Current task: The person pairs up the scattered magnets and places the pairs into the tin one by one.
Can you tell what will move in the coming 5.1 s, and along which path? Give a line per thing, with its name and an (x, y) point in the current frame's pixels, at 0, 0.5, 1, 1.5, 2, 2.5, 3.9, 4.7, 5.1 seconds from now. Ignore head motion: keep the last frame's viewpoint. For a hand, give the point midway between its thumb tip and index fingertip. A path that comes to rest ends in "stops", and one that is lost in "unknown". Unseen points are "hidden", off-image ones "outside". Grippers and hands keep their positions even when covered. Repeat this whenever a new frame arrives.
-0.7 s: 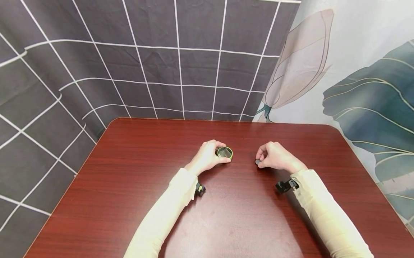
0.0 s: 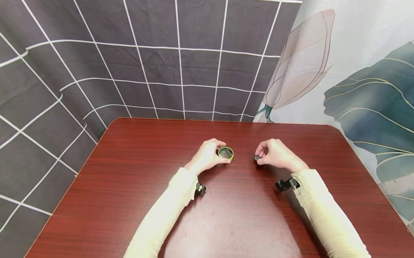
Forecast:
pair of small dark round magnets: (257, 158) (254, 154) (251, 153) (248, 151) (246, 151) (244, 149) (238, 148) (236, 146) (233, 144)
right hand: (261, 159) (258, 155) (256, 154) (253, 152) (251, 151) (248, 150) (242, 148) (240, 147) (237, 145)

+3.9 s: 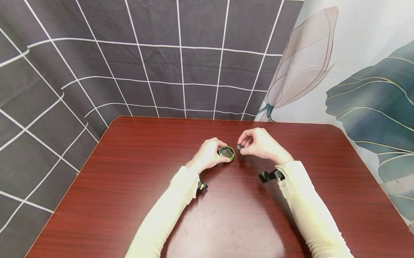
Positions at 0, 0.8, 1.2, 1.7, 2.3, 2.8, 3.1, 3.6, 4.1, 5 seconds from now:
pair of small dark round magnets: (239, 147) (237, 145) (234, 143) (231, 143) (228, 145) (227, 148) (226, 150) (226, 150) hidden hidden
right hand: (244, 147) (241, 146) (238, 145) (234, 145) (232, 146) (230, 149) (230, 149) (230, 150) (234, 149) (241, 147)

